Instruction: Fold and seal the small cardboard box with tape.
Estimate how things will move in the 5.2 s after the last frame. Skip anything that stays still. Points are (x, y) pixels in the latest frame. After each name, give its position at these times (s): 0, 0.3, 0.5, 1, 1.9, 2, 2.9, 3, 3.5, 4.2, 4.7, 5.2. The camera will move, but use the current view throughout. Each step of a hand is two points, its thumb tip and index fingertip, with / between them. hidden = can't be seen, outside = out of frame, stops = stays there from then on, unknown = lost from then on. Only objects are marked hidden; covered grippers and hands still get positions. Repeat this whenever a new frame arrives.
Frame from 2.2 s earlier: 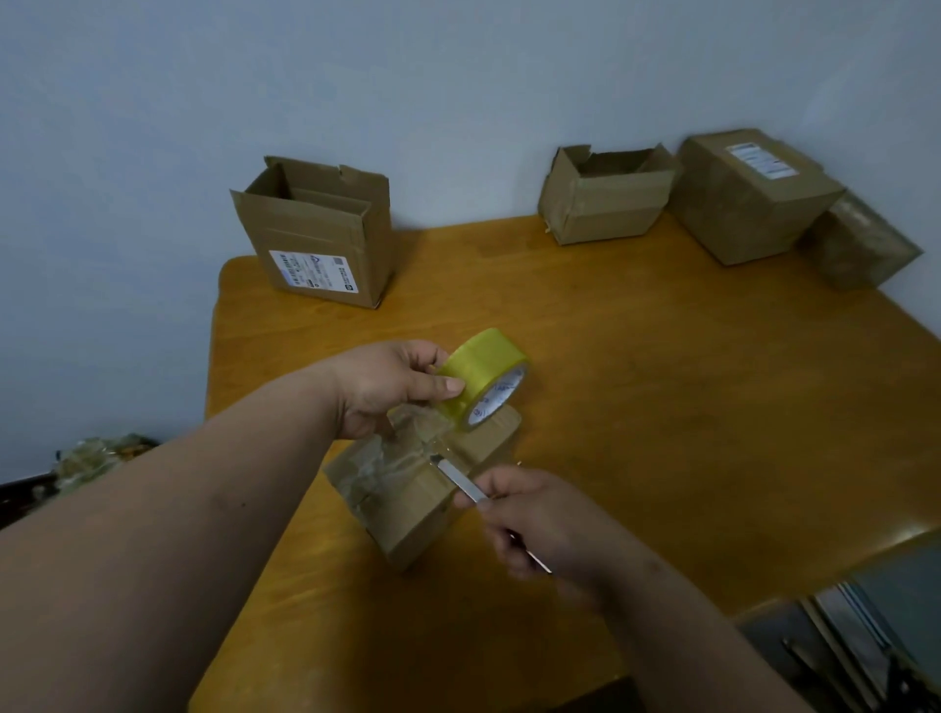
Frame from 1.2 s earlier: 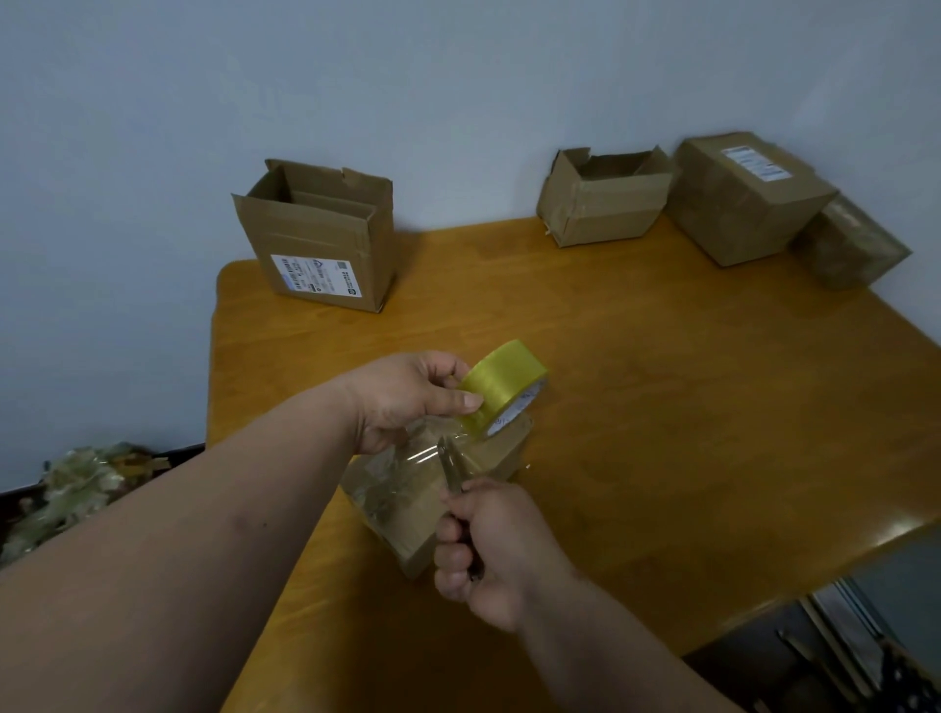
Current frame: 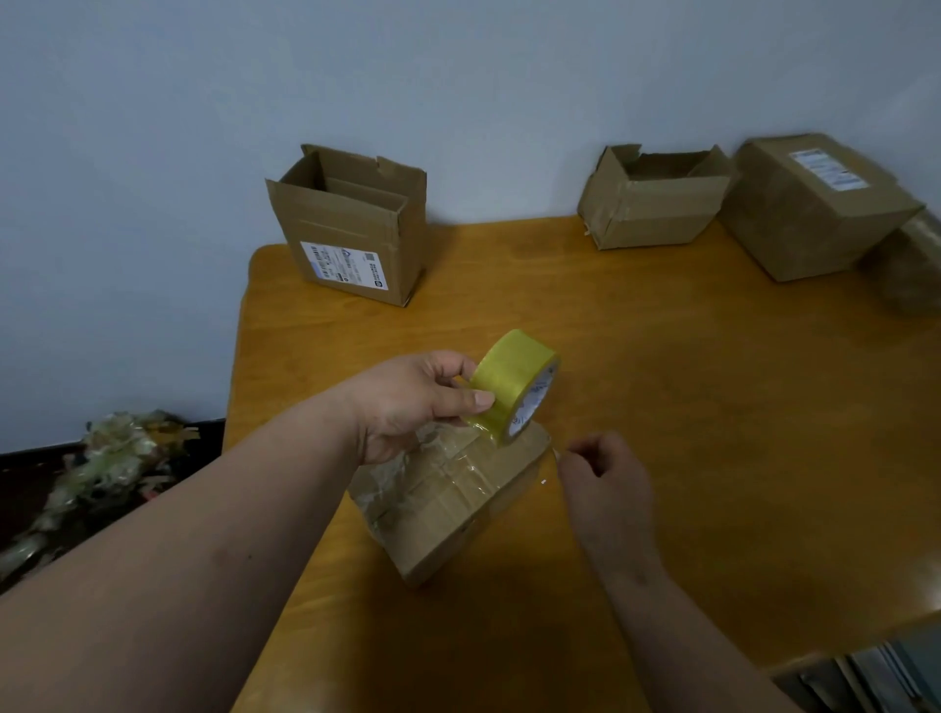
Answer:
yellowish packing tape roll: (515, 385) (497, 369) (494, 364) (467, 350) (466, 385) (474, 383) (510, 419) (510, 425) (508, 451) (526, 471) (542, 477) (568, 486)
slim metal utility knife: (559, 459) (601, 530) stops
left hand: (494, 404)/(495, 395) (482, 387)/(480, 376) (479, 386)/(473, 379) (451, 346)/(443, 356) (442, 333)/(459, 368) (439, 333)/(461, 374) (479, 419)/(513, 367) (485, 426)/(521, 368) (479, 454)/(510, 404) (500, 473)/(495, 456) (509, 446)/(536, 421) (534, 416)/(555, 405)
right hand: (566, 455)/(561, 452) (452, 447)/(453, 428) (453, 430)/(454, 421) (525, 416)/(530, 420) (471, 384)/(481, 403) (477, 370)/(485, 397) (527, 386)/(505, 371) (524, 386)/(510, 373) (534, 403)/(522, 387) (540, 418)/(543, 392) (553, 422)/(549, 401) (572, 427)/(578, 409)

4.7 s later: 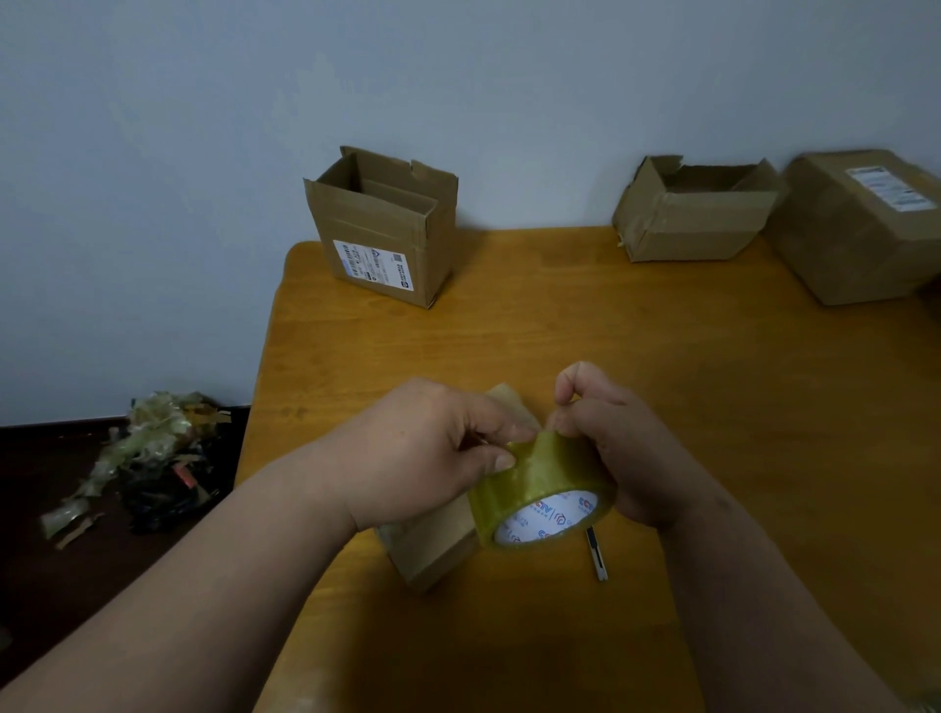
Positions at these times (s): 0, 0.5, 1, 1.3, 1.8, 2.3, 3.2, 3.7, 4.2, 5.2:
yellowish packing tape roll: (541, 490) (570, 501) (603, 484) (611, 485) (625, 482) (639, 470) (654, 442) (650, 443) (648, 424) (637, 450)
small taped cardboard box with red-marked label: (434, 537) (434, 537) (434, 537) (434, 537) (434, 537) (434, 537) (434, 537) (434, 537) (434, 537) (448, 481)
left hand: (510, 455)/(540, 432) (539, 426)/(562, 417) (547, 419)/(579, 401) (590, 420)/(631, 415) (582, 425)/(593, 422) (624, 417)/(605, 426) (633, 390)/(657, 375) (641, 402)/(638, 395) (504, 355)/(512, 327) (408, 455)/(383, 450)
right hand: (558, 435)/(555, 413) (580, 441)/(587, 423) (624, 425)/(631, 409) (621, 426)/(623, 408) (636, 423)/(636, 404) (657, 418)/(643, 400) (679, 399)/(663, 376) (672, 398)/(653, 376) (661, 406)/(662, 392) (491, 443)/(523, 402)

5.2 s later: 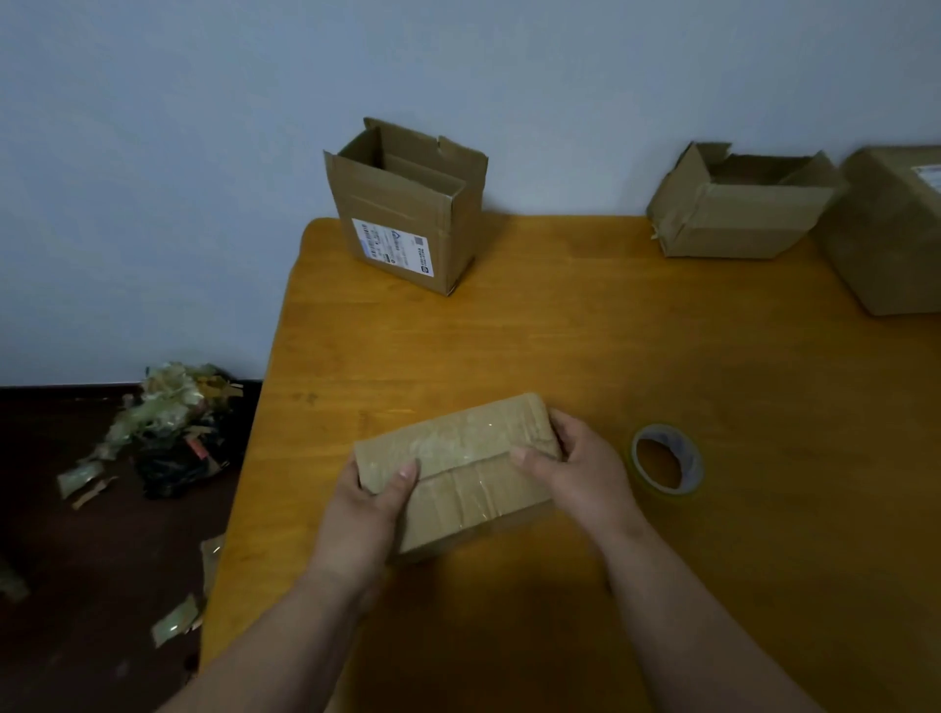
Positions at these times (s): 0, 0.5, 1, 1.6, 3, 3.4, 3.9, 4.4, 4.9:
small taped cardboard box with red-marked label: (459, 476) (460, 487) (462, 484) (463, 479) (477, 480) (458, 478) (463, 502) (447, 470) (443, 453)
left hand: (422, 457)/(395, 448) (437, 452)/(403, 451) (411, 457)/(401, 451) (425, 438)/(408, 431) (442, 489)/(407, 407) (355, 438)/(399, 458) (379, 401)/(398, 414) (361, 378)/(368, 392) (446, 462)/(438, 406)
right hand: (510, 449)/(546, 405) (490, 460)/(550, 414) (530, 452)/(545, 415) (524, 426)/(562, 396) (510, 477)/(547, 401) (545, 428)/(522, 454) (556, 402)/(525, 419) (548, 411)/(543, 416) (444, 484)/(452, 407)

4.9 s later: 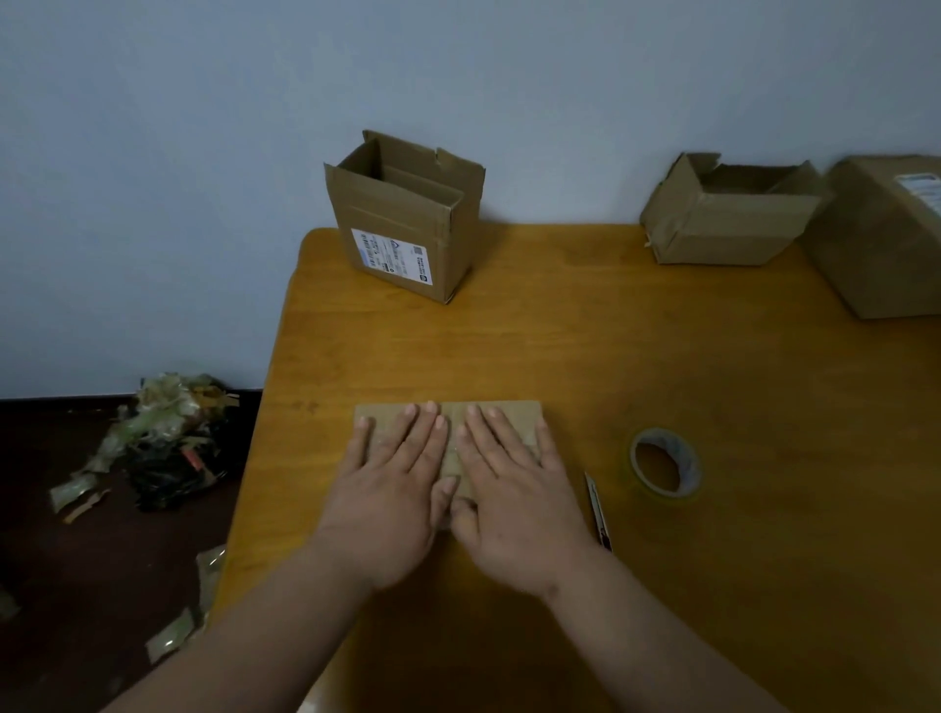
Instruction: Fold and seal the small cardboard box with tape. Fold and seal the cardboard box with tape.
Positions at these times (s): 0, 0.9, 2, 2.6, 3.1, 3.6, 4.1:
small taped cardboard box with red-marked label: (448, 459) (441, 459) (825, 448) (893, 405) outside outside outside
left hand: (450, 468)/(441, 413) (364, 429)/(379, 449) (868, 394)/(792, 365) outside outside outside/(903, 327) (586, 399)/(561, 388)
right hand: (448, 490)/(454, 414) (505, 430)/(507, 429) outside outside outside outside (641, 414)/(635, 426)

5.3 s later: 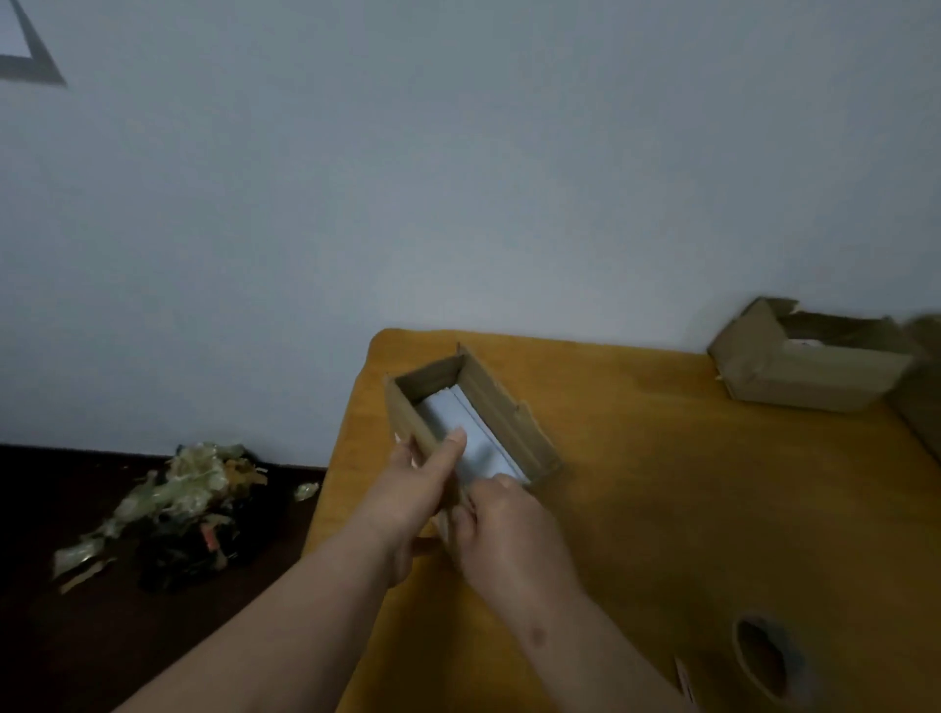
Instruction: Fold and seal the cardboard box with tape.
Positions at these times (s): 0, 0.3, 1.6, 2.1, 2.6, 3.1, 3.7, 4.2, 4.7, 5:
cardboard box with white label and white contents: (468, 438) (437, 570) outside outside outside outside outside outside outside outside
left hand: (462, 432)/(430, 427) (357, 562)/(381, 553) outside outside/(409, 676) outside outside outside outside outside outside
right hand: (454, 494)/(458, 508) (441, 634)/(425, 590) outside outside outside outside/(570, 703) outside outside outside outside

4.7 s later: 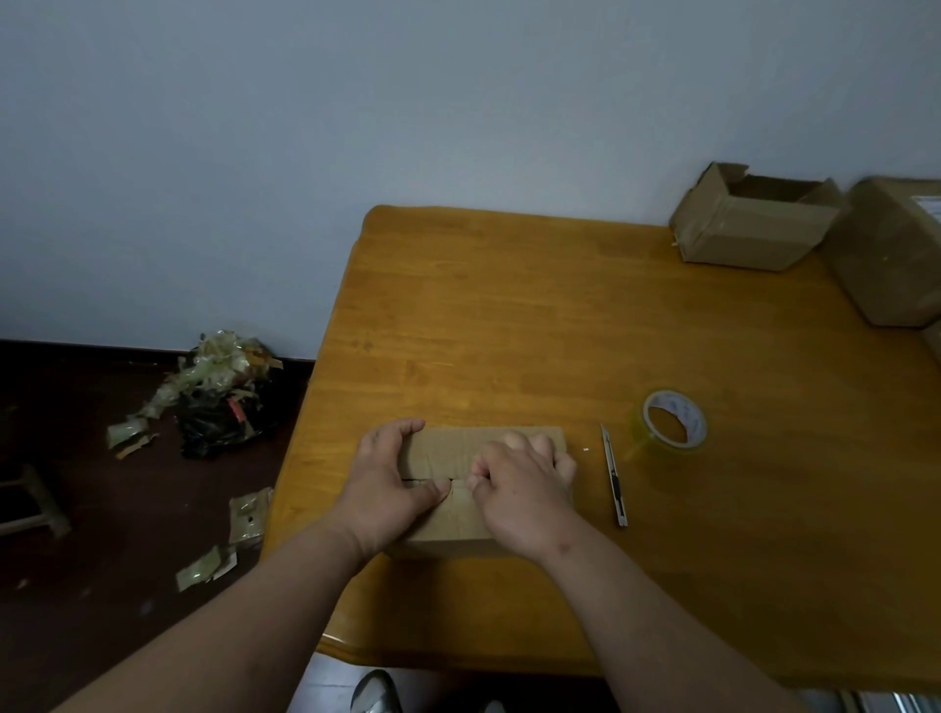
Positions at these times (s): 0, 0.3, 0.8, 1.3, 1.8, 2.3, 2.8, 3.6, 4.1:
yellowish packing tape roll: (670, 423) (670, 423) (670, 423) (670, 423) (676, 414) (719, 311) (547, 360) (457, 437) (513, 420)
cardboard box with white label and white contents: (468, 490) (467, 490) (473, 484) (483, 434) (526, 381) stops
left hand: (446, 477)/(426, 417) (446, 469)/(425, 415) (454, 457)/(416, 404) (452, 395)/(418, 363) (490, 307)/(475, 270) (607, 302)/(597, 263) (506, 326)/(525, 268) (410, 357)/(409, 383) (415, 342)/(426, 357)
right hand: (470, 462)/(468, 473) (476, 461)/(473, 463) (521, 451)/(549, 402) (586, 414)/(592, 391) (674, 448)/(655, 431) (696, 339)/(692, 335) (532, 416)/(528, 411) (455, 485)/(455, 464) (536, 474)/(524, 450)

